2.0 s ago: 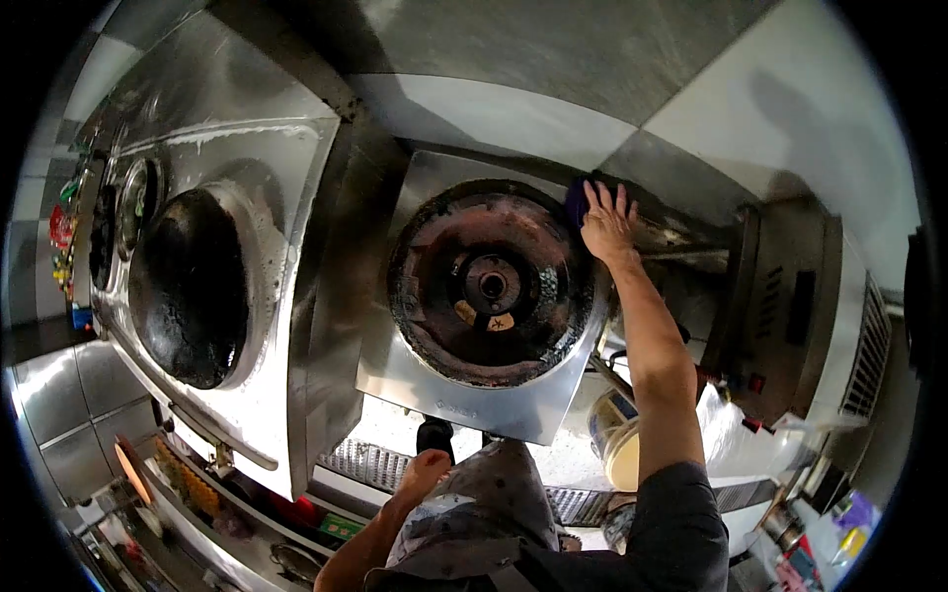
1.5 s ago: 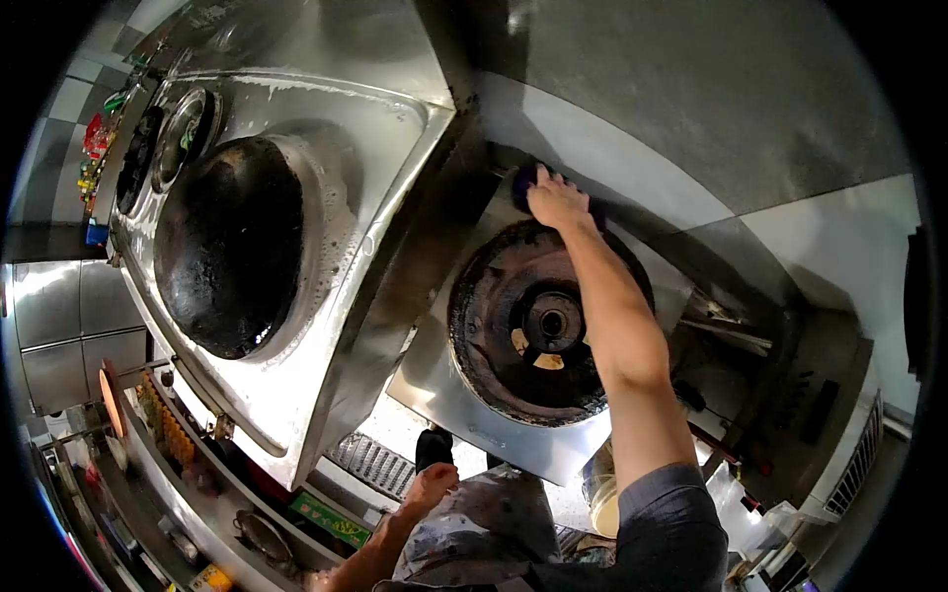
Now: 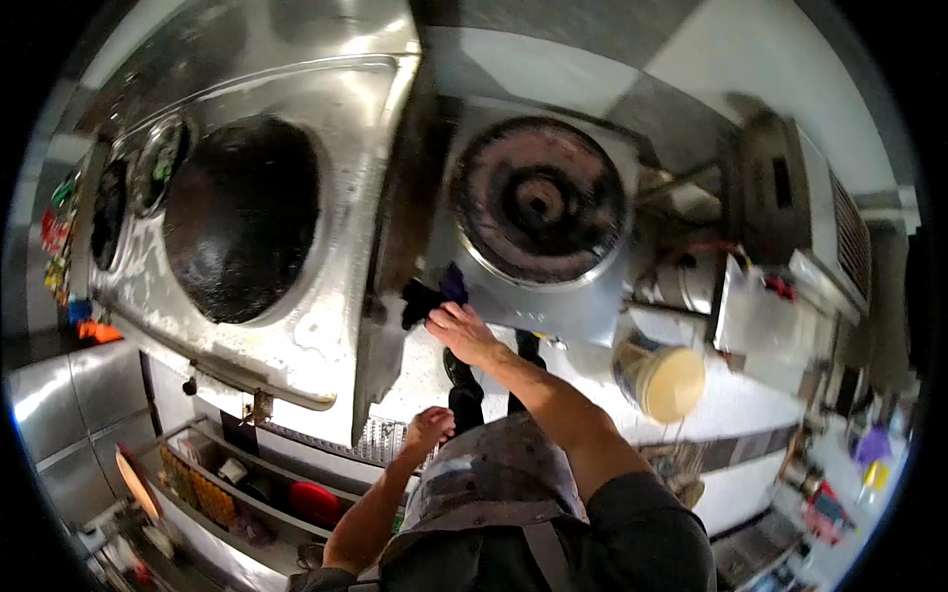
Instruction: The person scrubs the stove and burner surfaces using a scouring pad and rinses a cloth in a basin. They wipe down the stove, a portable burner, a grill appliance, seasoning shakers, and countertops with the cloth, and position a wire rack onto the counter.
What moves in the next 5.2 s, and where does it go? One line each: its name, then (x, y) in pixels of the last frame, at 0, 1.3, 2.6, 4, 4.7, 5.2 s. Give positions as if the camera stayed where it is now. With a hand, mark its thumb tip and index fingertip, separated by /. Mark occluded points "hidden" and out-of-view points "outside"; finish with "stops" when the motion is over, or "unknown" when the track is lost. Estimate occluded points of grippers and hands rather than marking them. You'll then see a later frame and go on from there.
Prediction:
purple cloth: (434, 296) (749, 375) (809, 321) (839, 273) (846, 276) (848, 231)
left hand: (449, 415)/(451, 413) (712, 409)/(708, 392) (663, 367)/(653, 368) (837, 256)/(841, 239) (844, 257)/(844, 245) (843, 259)/(845, 246)
right hand: (445, 334)/(429, 324) (757, 383)/(762, 368) (807, 335)/(814, 325) (839, 273)/(849, 255) (852, 273)/(855, 266) (854, 237)/(854, 235)

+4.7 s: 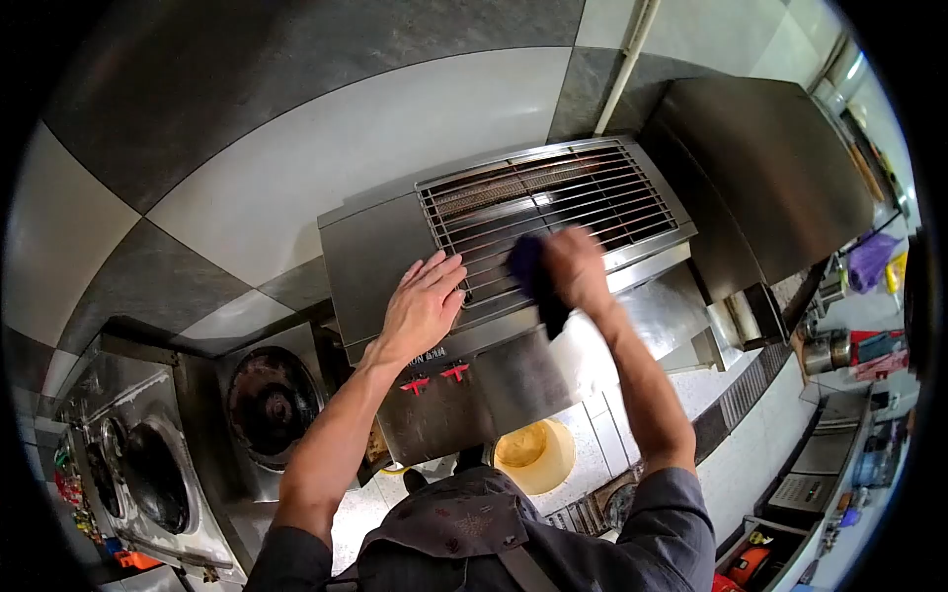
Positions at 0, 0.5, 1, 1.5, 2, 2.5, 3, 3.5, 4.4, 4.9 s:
purple cloth: (535, 277) (471, 237) (414, 234) (650, 150) (427, 175) (341, 306) (496, 531) (492, 459) (414, 473) (383, 471)
left hand: (458, 292)/(460, 270) (459, 295)/(460, 271) (461, 295)/(464, 271) (460, 292)/(461, 266) (458, 294)/(456, 270) (453, 415)/(451, 395) (374, 548)/(371, 536) (378, 561)/(379, 558) outside outside
right hand: (551, 258)/(546, 246) (495, 227)/(495, 224) (422, 224)/(423, 219) (659, 155)/(661, 158) (393, 173)/(400, 169) (339, 335)/(329, 328) (497, 510)/(498, 500) (504, 435)/(508, 414) (431, 444)/(419, 439) (411, 474)/(406, 467)

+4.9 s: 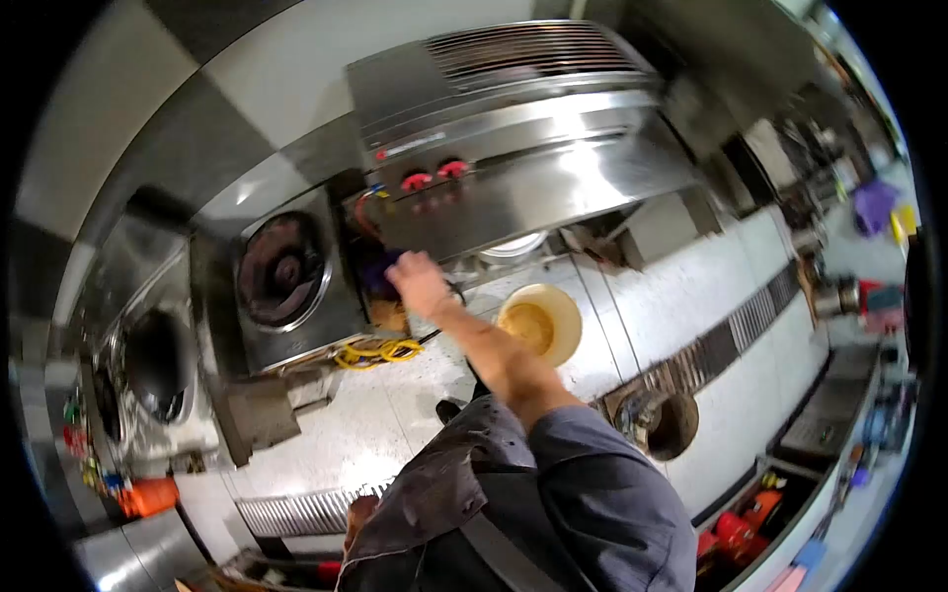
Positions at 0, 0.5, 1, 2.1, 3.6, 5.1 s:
purple cloth: (381, 277) (590, 415) (606, 421) (712, 442) (798, 261) (867, 262)
left hand: (378, 501)/(378, 503) (363, 468)/(370, 470) (416, 437)/(416, 433) (728, 348)/(716, 342) (809, 278)/(811, 273) (865, 250)/(864, 251)
right hand: (408, 280)/(404, 272) (592, 404)/(595, 409) (612, 417)/(612, 410) (720, 443)/(718, 437) (793, 278)/(789, 272) (868, 261)/(863, 254)

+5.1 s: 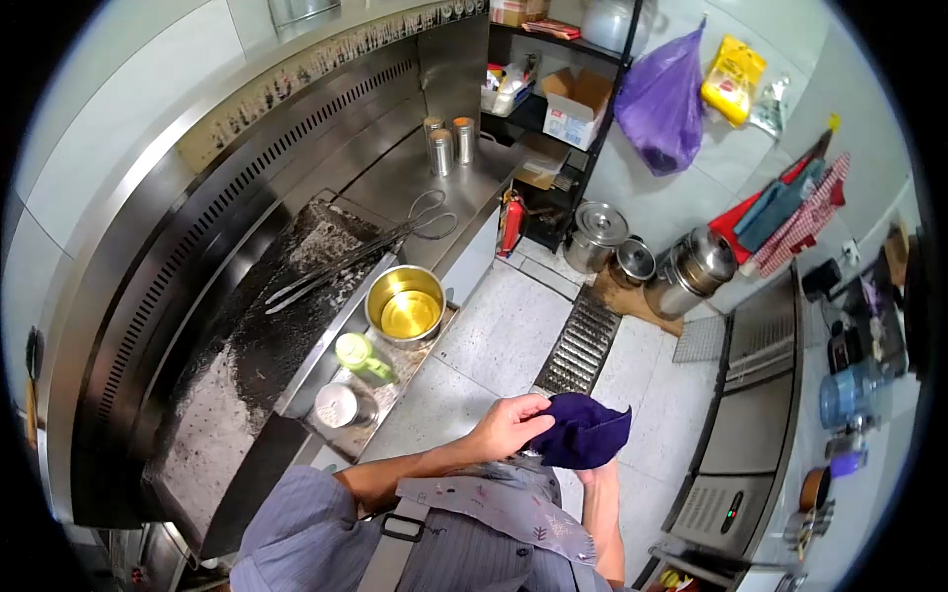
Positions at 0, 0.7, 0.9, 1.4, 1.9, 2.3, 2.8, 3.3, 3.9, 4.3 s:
purple cloth: (581, 431) (621, 246) (592, 224) (555, 180) (493, 152) (489, 188) (461, 150) (473, 164) (476, 161) (509, 138)
steel shaker with whitish lid: (440, 152) (440, 152) (440, 152) (440, 152) (440, 152) (436, 147) (462, 154) (468, 170) (417, 210) (397, 225)
left hand: (548, 420)/(555, 414) (572, 277)/(558, 266) (548, 244)/(533, 235) (500, 186)/(486, 182) (463, 152)/(434, 152) (453, 134)/(425, 130) (468, 136)/(443, 133) (478, 157)/(452, 145) (433, 197)/(410, 184) (412, 204)/(386, 189)
right hand: (594, 414)/(574, 397) (621, 229)/(606, 226) (595, 203)/(585, 204) (549, 190)/(545, 184) (490, 158)/(485, 148) (487, 174)/(479, 177) (452, 153)/(450, 160) (457, 163)/(452, 172) (466, 152)/(461, 159) (509, 125)/(501, 129)

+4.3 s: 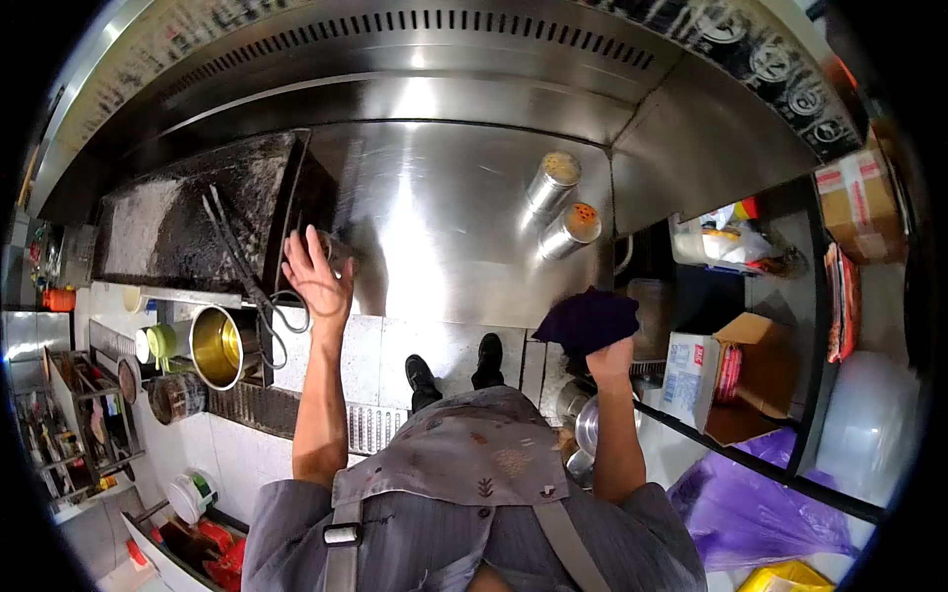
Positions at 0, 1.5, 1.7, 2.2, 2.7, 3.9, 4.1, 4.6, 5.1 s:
purple cloth: (588, 321) (482, 279) (508, 273) (589, 291) (584, 227) (451, 262) (529, 240) (433, 182) (404, 220)
steel shaker with orange-stained lid: (570, 231) (457, 227) (381, 196) (321, 197) stops
steel shaker with yellowish lid: (552, 181) (552, 181) (552, 181) (552, 181) (564, 204) (375, 188) (382, 187) (336, 214) (336, 214)
left hand: (348, 259)/(311, 227) (474, 237)/(441, 193) (402, 202)/(362, 175) (518, 201)/(487, 148) (576, 219)/(560, 172) (401, 194)/(356, 169) (404, 204)/(358, 171) (419, 358)/(401, 327) (384, 371)/(368, 348)
right hand: (619, 308)/(601, 299) (485, 246)/(468, 247) (521, 246)/(505, 252) (617, 282)/(601, 271) (590, 212)/(573, 207) (451, 298)/(449, 265) (524, 258)/(535, 228) (418, 217)/(412, 189) (396, 254)/(391, 226)

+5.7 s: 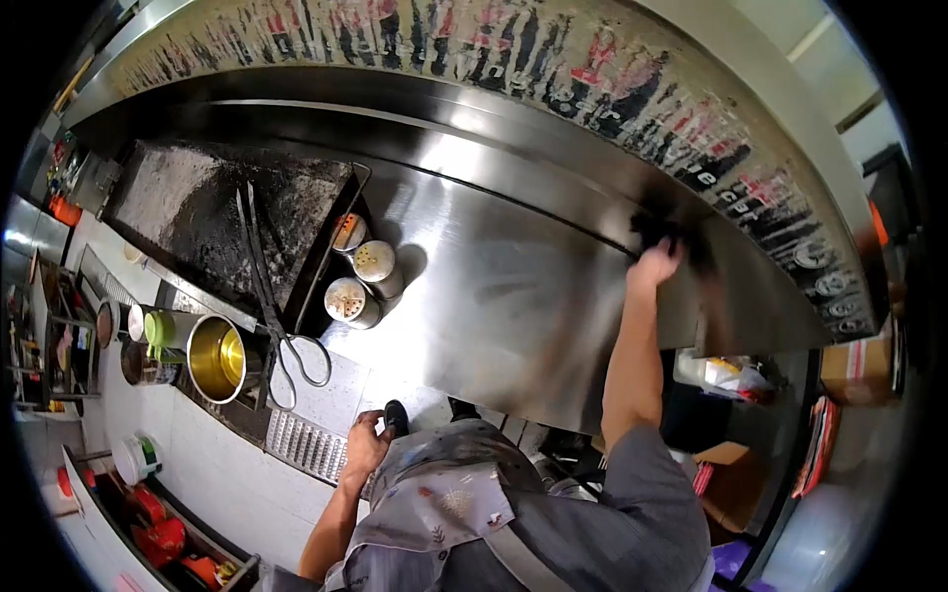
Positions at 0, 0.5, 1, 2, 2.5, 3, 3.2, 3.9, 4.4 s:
purple cloth: (655, 232) (626, 148) (453, 103) (546, 227) (398, 364) (549, 410) (467, 431) (244, 452) (139, 508)
left hand: (391, 429)/(382, 414) (440, 408)/(431, 391) (431, 413)/(422, 400) (413, 452)/(406, 443) (404, 447)/(397, 436) (330, 484)/(327, 474) (303, 502)/(300, 494) (262, 550)/(259, 544) (294, 550)/(302, 549)
right hand: (663, 237)/(666, 233) (599, 128)/(613, 112) (456, 131)/(442, 116) (529, 252)/(520, 229) (426, 406)/(409, 403) (550, 442)/(550, 438) (509, 449)/(514, 445) (228, 445)/(234, 449) (125, 494)/(132, 509)

